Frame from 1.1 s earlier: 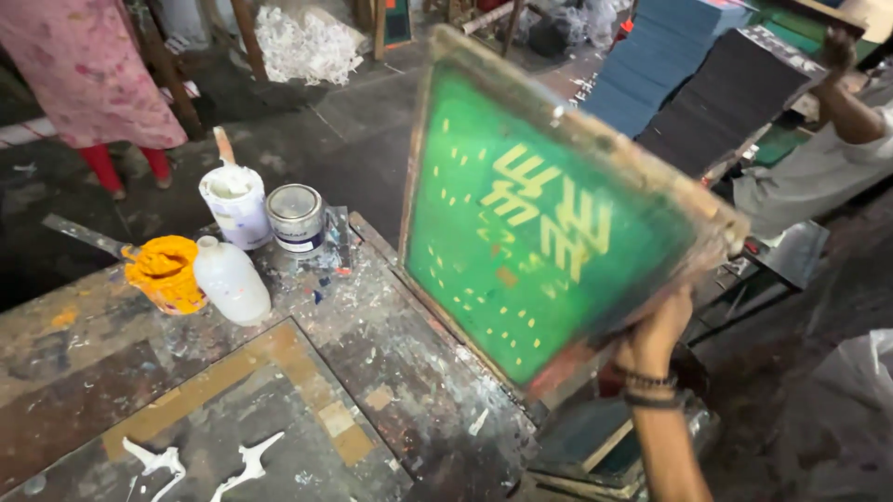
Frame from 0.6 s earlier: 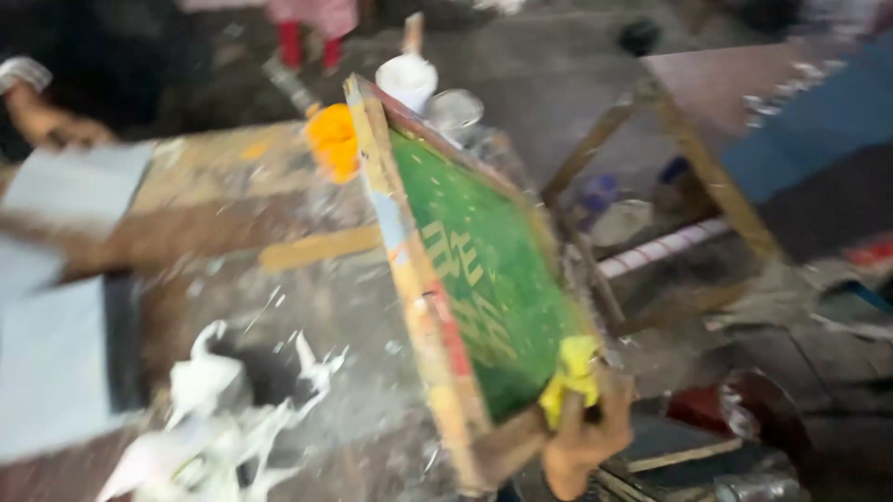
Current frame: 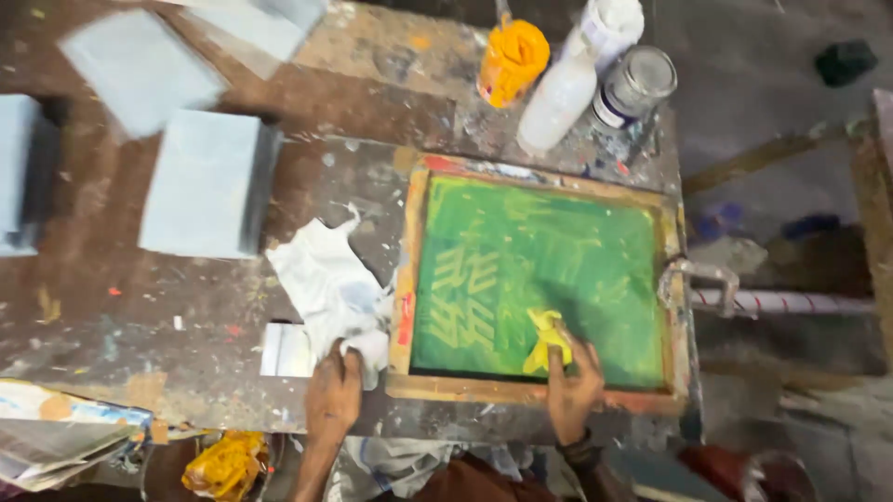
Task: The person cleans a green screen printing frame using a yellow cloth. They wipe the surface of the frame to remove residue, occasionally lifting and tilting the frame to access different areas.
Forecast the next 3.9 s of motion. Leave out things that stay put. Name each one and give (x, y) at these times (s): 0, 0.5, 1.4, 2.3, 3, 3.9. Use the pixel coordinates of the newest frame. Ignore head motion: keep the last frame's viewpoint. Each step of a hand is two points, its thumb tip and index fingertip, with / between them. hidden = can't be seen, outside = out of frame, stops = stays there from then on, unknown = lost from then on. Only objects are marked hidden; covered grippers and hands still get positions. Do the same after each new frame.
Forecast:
yellow cloth: (548, 342) (476, 343) (440, 269) (449, 196) (483, 193) (529, 262)
left hand: (350, 352)/(339, 341) (375, 341)/(378, 353) (384, 342)/(379, 338) (371, 345)/(374, 332) (392, 346)/(382, 332) (376, 338)/(368, 325)
right hand: (551, 350)/(556, 328) (483, 349)/(465, 328) (445, 280)/(433, 266) (455, 213)/(446, 195) (483, 196)/(488, 196) (539, 283)/(535, 271)

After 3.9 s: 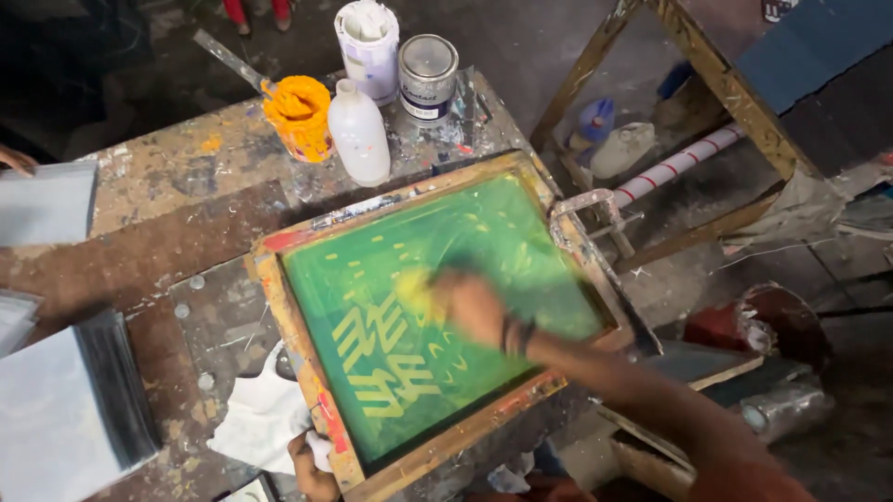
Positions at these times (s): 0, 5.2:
yellow cloth: (420, 293) (526, 344)
right hand: (440, 306)/(431, 297) (532, 365)/(514, 343)

